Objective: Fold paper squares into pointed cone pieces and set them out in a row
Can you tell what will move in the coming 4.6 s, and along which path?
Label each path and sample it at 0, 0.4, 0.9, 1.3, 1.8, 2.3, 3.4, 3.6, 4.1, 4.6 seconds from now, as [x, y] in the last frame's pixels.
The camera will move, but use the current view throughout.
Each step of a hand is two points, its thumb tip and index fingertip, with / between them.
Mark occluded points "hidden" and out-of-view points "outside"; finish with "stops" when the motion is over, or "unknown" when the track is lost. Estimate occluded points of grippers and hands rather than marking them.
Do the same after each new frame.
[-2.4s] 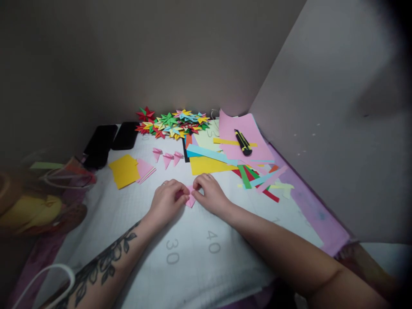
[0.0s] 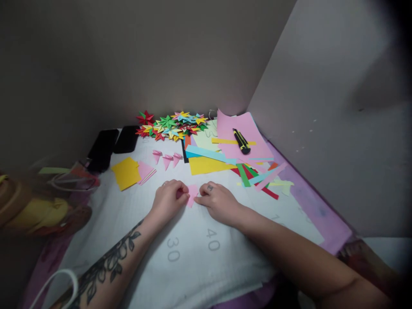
folded pink paper piece: [192, 195] [192, 194] [189, 191] [184, 192] [190, 194] [189, 196] [191, 196] [186, 183] [191, 190] [191, 193]
left hand: [186, 194]/[186, 194] [185, 194]/[186, 194] [184, 194]/[184, 192] [175, 186]/[180, 185] [182, 196]/[184, 197] [177, 194]/[185, 194] [185, 195]/[182, 195] [183, 191]/[178, 190] [182, 198]/[191, 196] [182, 207]/[195, 202]
right hand: [204, 199]/[195, 202] [204, 198]/[193, 198] [196, 207]/[183, 204] [194, 203]/[176, 199] [204, 206]/[190, 207] [205, 201]/[194, 204] [196, 198]/[191, 191] [191, 200]/[182, 195] [197, 196]/[193, 199] [199, 197]/[197, 201]

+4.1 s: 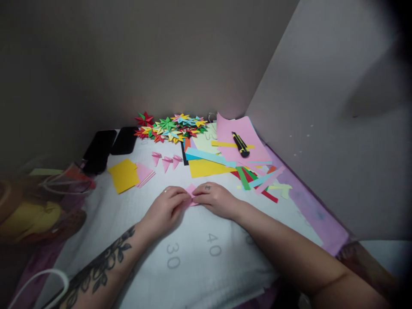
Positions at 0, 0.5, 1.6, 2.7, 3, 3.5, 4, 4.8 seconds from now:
left hand: [183, 202]/[191, 200] [182, 212]/[196, 206] [183, 219]/[201, 205] [182, 220]/[197, 208] [184, 220]/[196, 210] [183, 221]/[195, 210] [183, 223]/[195, 209] [170, 203]/[172, 186]
right hand: [197, 200]/[193, 203] [199, 201]/[198, 205] [199, 193]/[199, 196] [199, 192]/[199, 195] [199, 192]/[200, 194] [207, 193]/[198, 193] [214, 188]/[204, 187] [204, 204]/[190, 203]

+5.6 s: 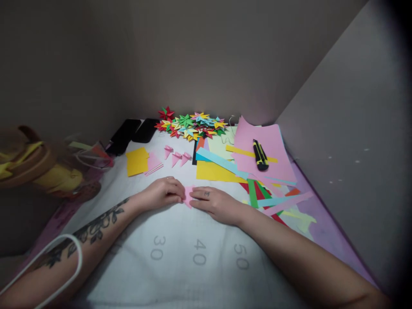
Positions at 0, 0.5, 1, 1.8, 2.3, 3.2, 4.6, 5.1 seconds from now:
folded pink paper piece: [188, 197] [190, 196] [190, 195] [191, 195] [189, 193] [186, 189] [189, 182] [187, 185]
left hand: [183, 198]/[185, 201] [187, 193]/[186, 197] [187, 192]/[186, 194] [189, 191]/[187, 194] [184, 185]/[181, 183] [180, 181]/[181, 180] [186, 187]/[185, 189] [189, 188]/[181, 179]
right hand: [198, 205]/[190, 205] [196, 210]/[190, 212] [198, 206]/[191, 210] [196, 208]/[189, 210] [196, 211]/[187, 212] [194, 209]/[182, 203] [195, 189]/[197, 195] [196, 190]/[199, 197]

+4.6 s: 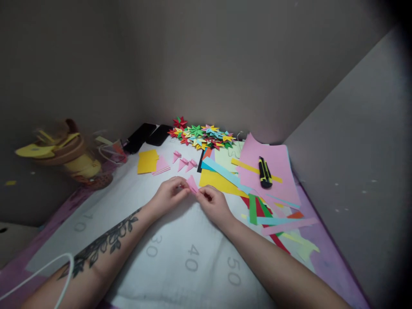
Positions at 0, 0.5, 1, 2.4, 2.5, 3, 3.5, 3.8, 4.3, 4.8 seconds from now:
folded pink paper piece: [192, 186] [190, 189] [189, 192] [191, 191] [194, 193] [193, 200] [194, 194] [192, 192] stops
left hand: [189, 190]/[188, 193] [192, 192]/[185, 182] [194, 195]/[191, 184] [191, 193]/[187, 195] [189, 194]/[189, 197] [187, 195]/[192, 201] [187, 193]/[187, 196] [192, 194]/[188, 196] [194, 196]/[188, 197] [195, 197]/[193, 197]
right hand: [197, 194]/[199, 200] [198, 195]/[200, 203] [198, 197]/[198, 202] [201, 193]/[200, 194] [203, 192]/[201, 190] [202, 193]/[200, 199] [201, 194]/[199, 197] [201, 195]/[200, 195] [199, 197]/[197, 196] [198, 197]/[198, 199]

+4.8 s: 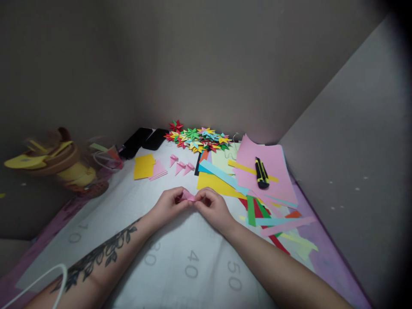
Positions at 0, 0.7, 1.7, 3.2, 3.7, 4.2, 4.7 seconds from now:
folded pink paper piece: [189, 197] [189, 197] [190, 200] [199, 197] [199, 195] stops
left hand: [192, 201]/[191, 201] [192, 201]/[192, 202] [195, 204]/[191, 209] [195, 202]/[192, 202] [192, 201]/[188, 202] [191, 197]/[193, 198] [193, 200]/[195, 199]
right hand: [196, 202]/[196, 203] [197, 200]/[198, 199] [197, 202]/[200, 200] [198, 199]/[201, 197] [199, 198]/[205, 196] stops

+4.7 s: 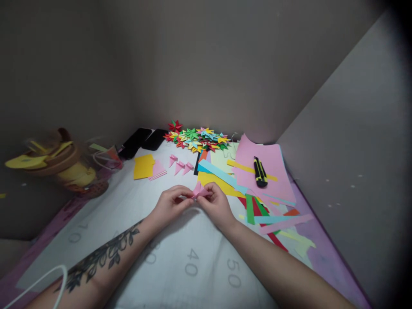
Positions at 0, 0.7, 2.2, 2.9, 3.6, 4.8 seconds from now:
folded pink paper piece: [200, 191] [200, 195] [200, 197] [201, 195] [191, 182] [194, 200]
left hand: [193, 199]/[194, 198] [194, 199]/[188, 200] [191, 199]/[190, 198] [194, 200]/[192, 200] [188, 190]/[186, 195] [189, 199]/[193, 199]
right hand: [199, 197]/[204, 194] [197, 198]/[202, 192] [196, 199]/[201, 194] [199, 196]/[205, 190] [203, 189]/[206, 185] [199, 194]/[200, 194]

